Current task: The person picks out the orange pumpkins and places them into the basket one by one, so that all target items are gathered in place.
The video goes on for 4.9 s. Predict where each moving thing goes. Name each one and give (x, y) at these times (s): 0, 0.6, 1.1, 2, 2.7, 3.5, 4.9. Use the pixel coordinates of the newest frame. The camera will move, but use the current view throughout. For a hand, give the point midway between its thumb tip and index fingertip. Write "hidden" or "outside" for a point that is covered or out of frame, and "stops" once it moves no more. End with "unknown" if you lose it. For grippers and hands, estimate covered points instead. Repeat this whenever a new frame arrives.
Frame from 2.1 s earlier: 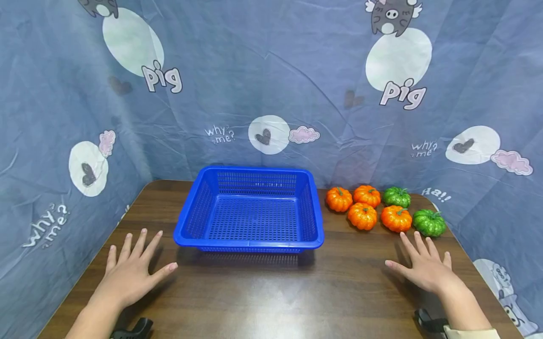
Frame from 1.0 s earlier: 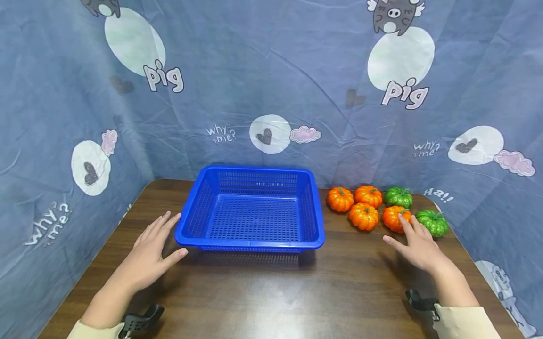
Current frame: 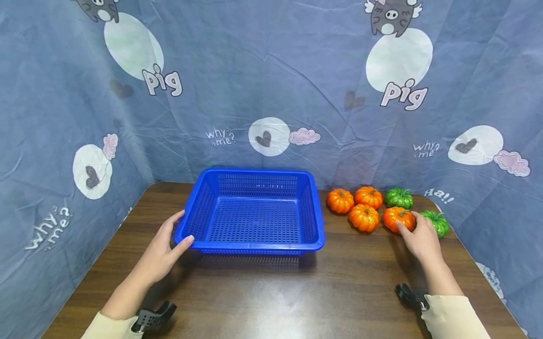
orange pumpkin: (399, 220) (399, 220) (398, 221) (401, 221) (397, 218) (373, 210) (300, 204)
right hand: (396, 217) (395, 217) (395, 218) (398, 218) (393, 215) (369, 207) (296, 203)

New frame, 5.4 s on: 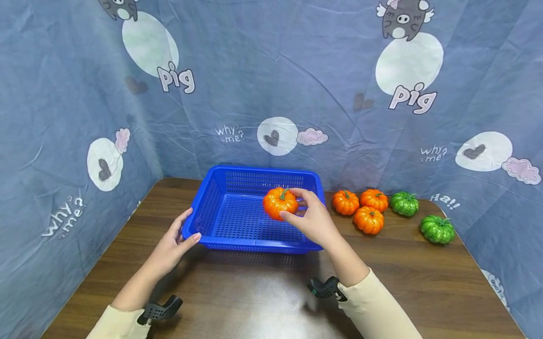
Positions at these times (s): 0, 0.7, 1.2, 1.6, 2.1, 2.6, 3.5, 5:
orange pumpkin: (280, 204) (251, 202) (236, 204) (228, 211) (229, 216) (229, 221) stops
right hand: (277, 202) (247, 199) (231, 200) (223, 206) (223, 212) (224, 216) (226, 218) (250, 205)

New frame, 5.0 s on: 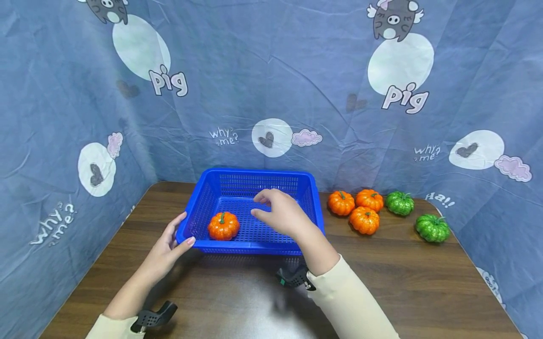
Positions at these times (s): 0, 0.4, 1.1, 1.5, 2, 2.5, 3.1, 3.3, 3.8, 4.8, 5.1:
right hand: (245, 207) (259, 206) (300, 200) (322, 201) (347, 202) (358, 208) (360, 214) (360, 214) (358, 215) (361, 212) (361, 211)

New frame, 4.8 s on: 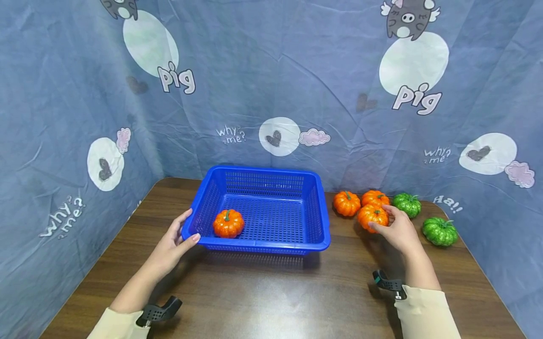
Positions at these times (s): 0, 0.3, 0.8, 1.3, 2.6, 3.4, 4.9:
orange pumpkin: (372, 218) (373, 216) (373, 214) (369, 210) (325, 191) (298, 183) (260, 197)
right hand: (367, 214) (367, 212) (367, 209) (362, 205) (317, 187) (290, 179) (252, 191)

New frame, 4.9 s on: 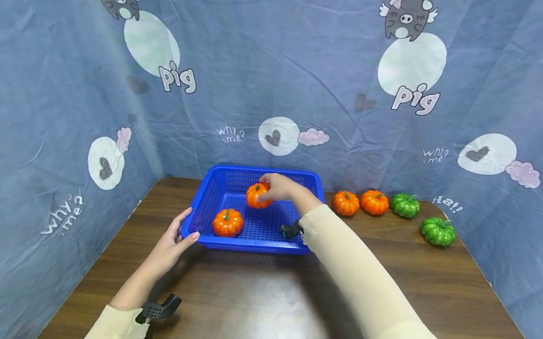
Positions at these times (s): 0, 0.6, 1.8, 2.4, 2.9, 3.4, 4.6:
right hand: (251, 190) (249, 197) (253, 194) (258, 190) (269, 190) (282, 191) (318, 194)

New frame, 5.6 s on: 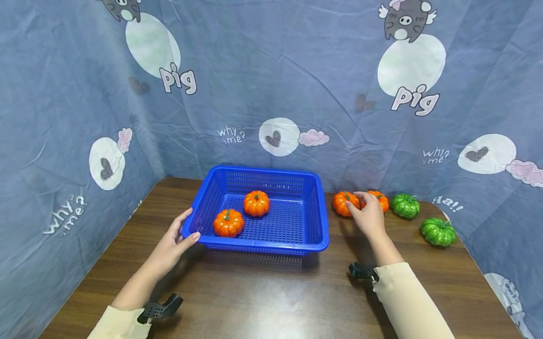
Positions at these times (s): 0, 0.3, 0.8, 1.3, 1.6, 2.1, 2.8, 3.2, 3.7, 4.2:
orange pumpkin: (345, 203) (345, 203) (345, 203) (343, 202) (344, 204) (346, 200) (349, 198) (349, 200) (340, 203) (324, 205)
right hand: (342, 198) (342, 199) (338, 199) (337, 199) (338, 200) (340, 197) (343, 195) (342, 197) (331, 201) (316, 203)

